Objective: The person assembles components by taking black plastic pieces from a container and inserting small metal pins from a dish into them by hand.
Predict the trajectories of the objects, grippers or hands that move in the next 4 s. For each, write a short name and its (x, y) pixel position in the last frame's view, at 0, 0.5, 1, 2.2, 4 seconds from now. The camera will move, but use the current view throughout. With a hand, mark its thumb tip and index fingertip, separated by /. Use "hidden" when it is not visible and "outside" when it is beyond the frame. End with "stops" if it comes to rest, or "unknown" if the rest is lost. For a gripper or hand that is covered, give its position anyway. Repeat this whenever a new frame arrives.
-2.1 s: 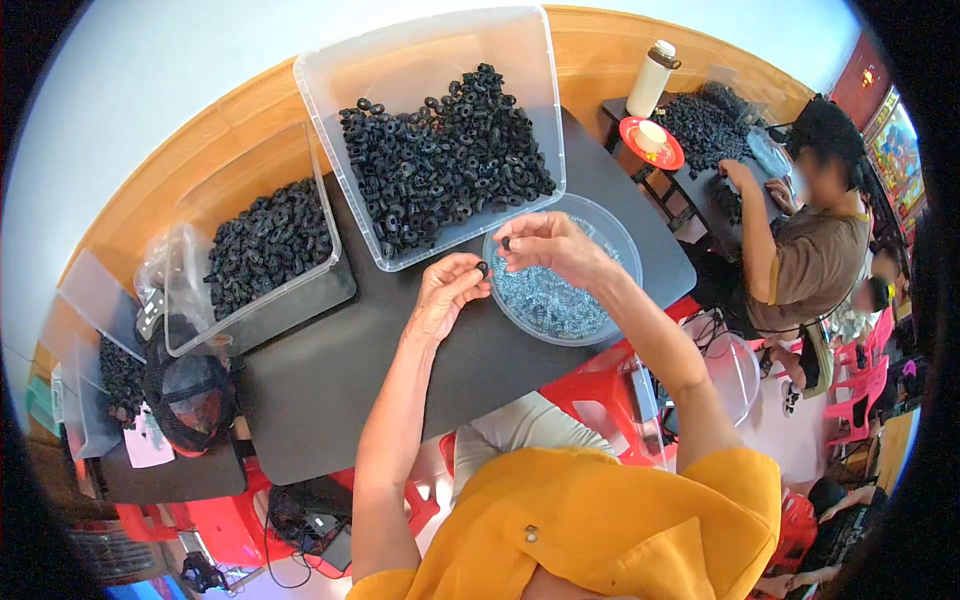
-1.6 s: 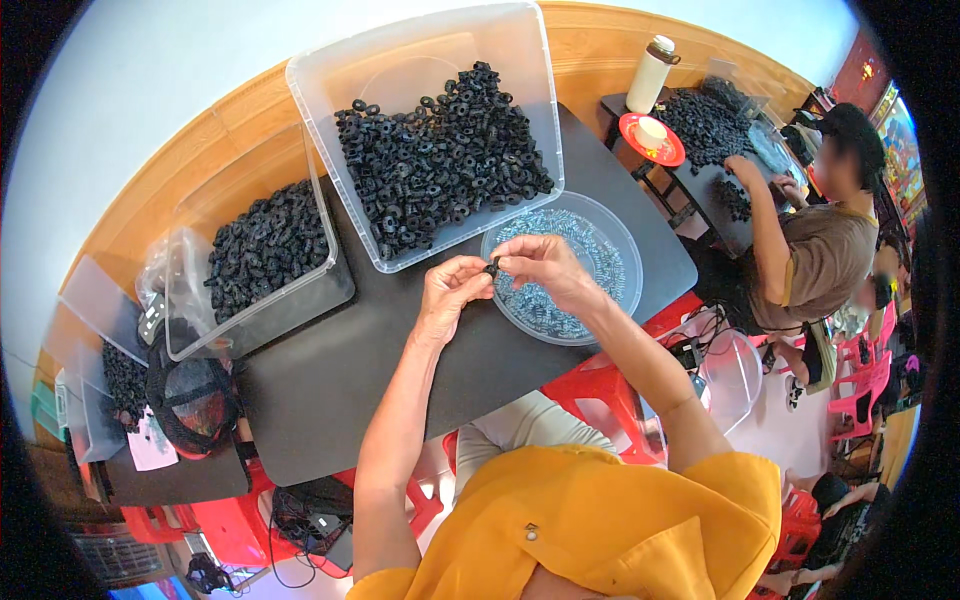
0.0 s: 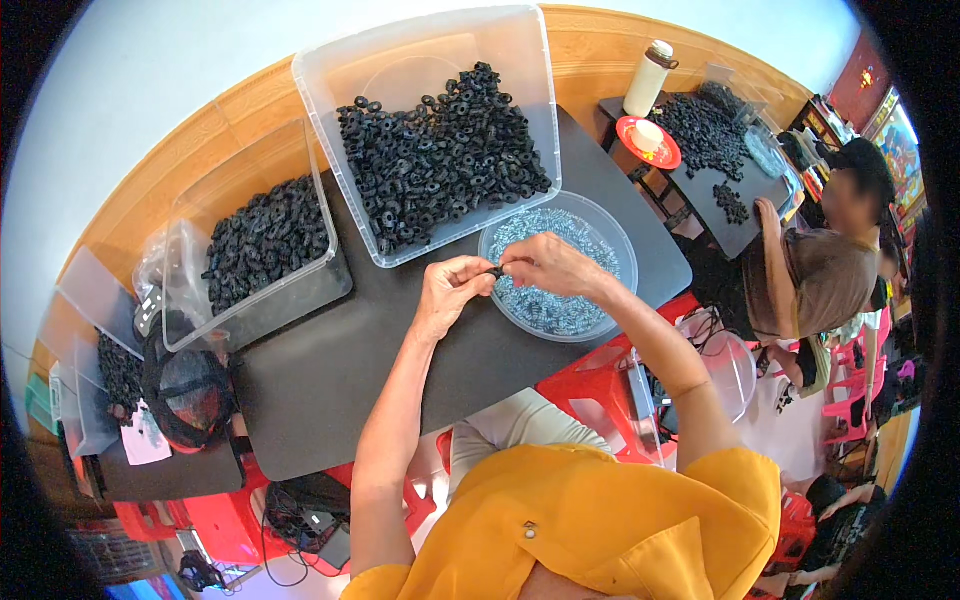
left hand: (492, 277)/(493, 269) (493, 279)/(494, 272) (480, 270)/(477, 266) (473, 262)/(474, 258) (482, 266)/(486, 269)
right hand: (511, 268)/(508, 270) (506, 268)/(507, 266) (493, 267)/(495, 265) (484, 274)/(481, 257) (484, 278)/(496, 263)

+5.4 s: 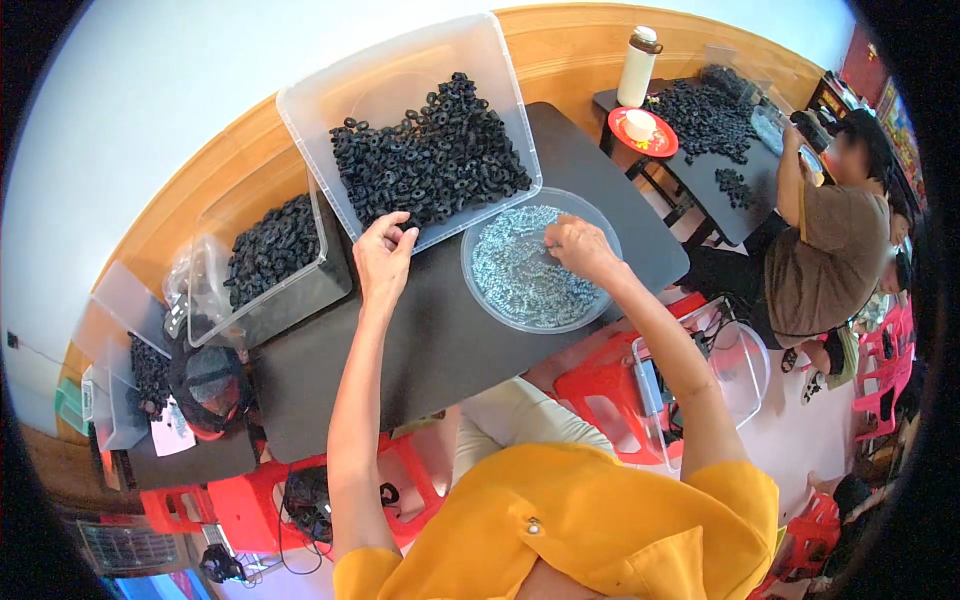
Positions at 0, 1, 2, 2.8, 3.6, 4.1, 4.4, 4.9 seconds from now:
black plastic ring piece: hidden (454, 212) (460, 271) (466, 276) (459, 266) stops
small metal pin: hidden (548, 243) (474, 266) (470, 276) hidden hidden hidden hidden
left hand: (415, 232)/(407, 217) (457, 216)/(453, 206) (457, 271)/(456, 258) (474, 281)/(465, 268) (464, 273)/(456, 263) unknown
right hand: (557, 249)/(557, 247) (552, 246)/(547, 241) (482, 264)/(482, 258) (483, 273)/(479, 269) (457, 180)/(454, 173) (457, 177)/(451, 168) (455, 172)/(451, 165) (471, 251)/(468, 250)

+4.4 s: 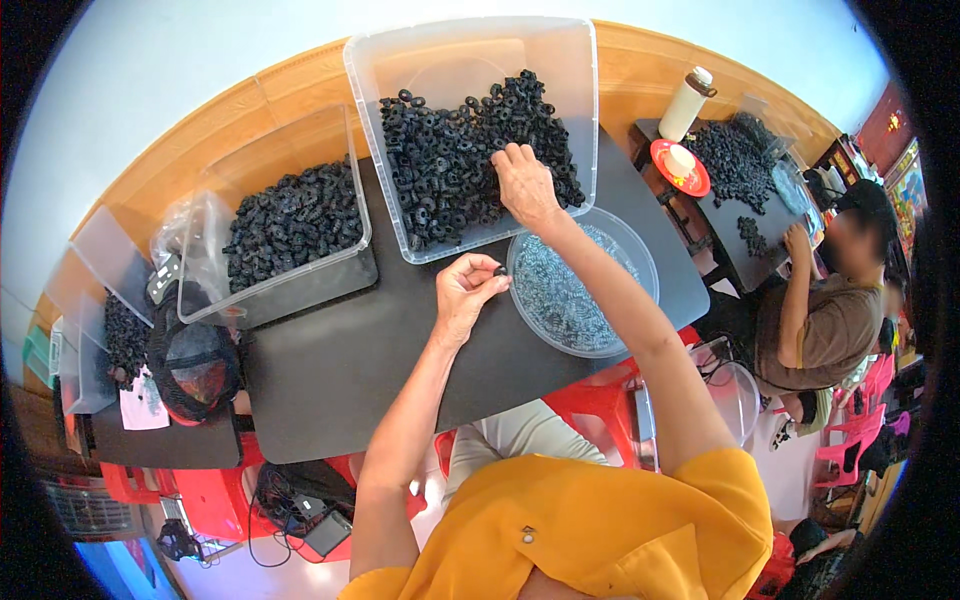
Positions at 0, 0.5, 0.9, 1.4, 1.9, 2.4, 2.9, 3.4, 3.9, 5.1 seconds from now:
left hand: (504, 278)/(497, 267) (500, 274)/(498, 261) (503, 282)/(502, 268) (506, 280)/(504, 271) (491, 276)/(488, 269) (490, 277)/(489, 270) (496, 274)/(495, 268) (267, 217)/(254, 201) (458, 190)/(458, 179) (476, 261)/(483, 249)
right hand: (502, 172)/(500, 164) (517, 260)/(512, 257) (519, 272)/(514, 268) (520, 272)/(521, 269) (501, 284)/(498, 261) (498, 285)/(496, 269) (506, 290)/(509, 256) (610, 280)/(613, 270) (562, 284)/(566, 271) (589, 278)/(581, 273)

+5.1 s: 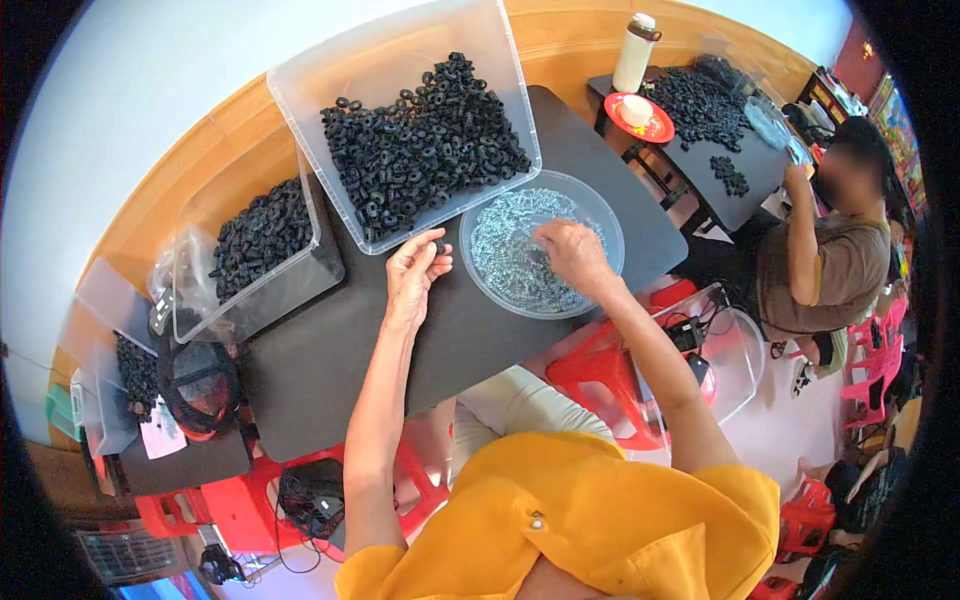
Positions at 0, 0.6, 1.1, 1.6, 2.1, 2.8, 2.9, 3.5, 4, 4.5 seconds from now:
small metal pin: hidden hidden hidden hidden (575, 202) (461, 254) (462, 253) hidden hidden hidden
left hand: (432, 244)/(439, 231) (437, 251)/(444, 240) (438, 252)/(444, 241) (449, 259)/(449, 245) (449, 261)/(449, 244) (457, 265)/(456, 250) stops
right hand: (551, 242)/(543, 238) (573, 228)/(565, 221) (582, 235)/(574, 228) (577, 232)/(573, 227) (580, 211)/(574, 201) (473, 252)/(469, 246) (473, 251)/(469, 244) (532, 237)/(525, 224) (547, 240)/(542, 236) (538, 245)/(533, 245)

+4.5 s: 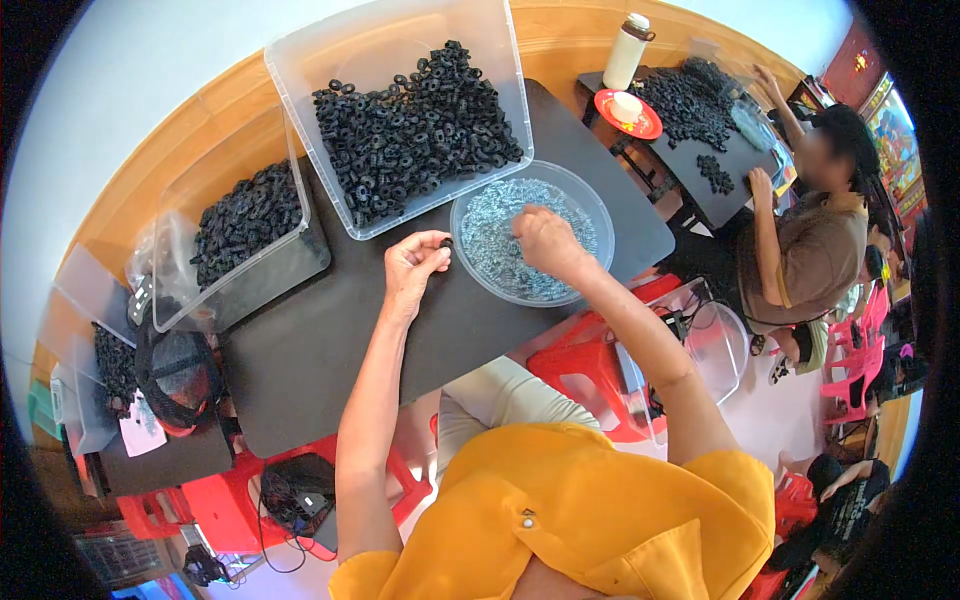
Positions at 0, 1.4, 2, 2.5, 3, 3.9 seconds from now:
right hand: (528, 235)/(522, 235) (520, 229)/(519, 226) (539, 214)/(539, 215) (564, 205)/(562, 216) (584, 215)/(580, 209) (579, 207)/(573, 196)

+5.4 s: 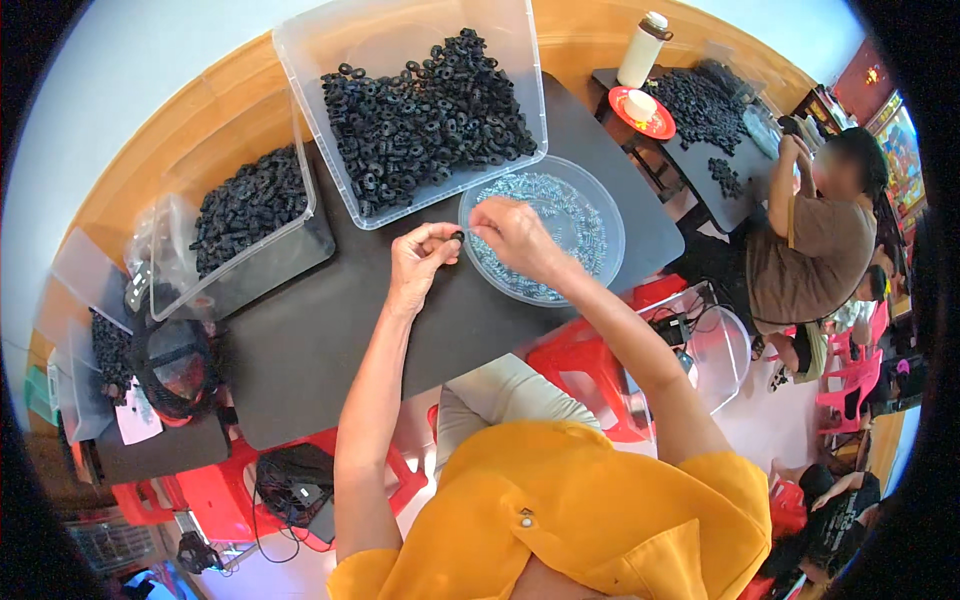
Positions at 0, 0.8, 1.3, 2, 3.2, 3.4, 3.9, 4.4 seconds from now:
black plastic mating piece: hidden hidden hidden hidden (462, 204) (461, 225) (467, 233) (460, 236)
right hand: (486, 225)/(485, 220) (469, 232)/(470, 228) (450, 167)/(442, 164) (440, 150)/(438, 148) (469, 203)/(464, 198) (469, 228)/(462, 222) (474, 232)/(471, 228) (471, 230)/(470, 229)

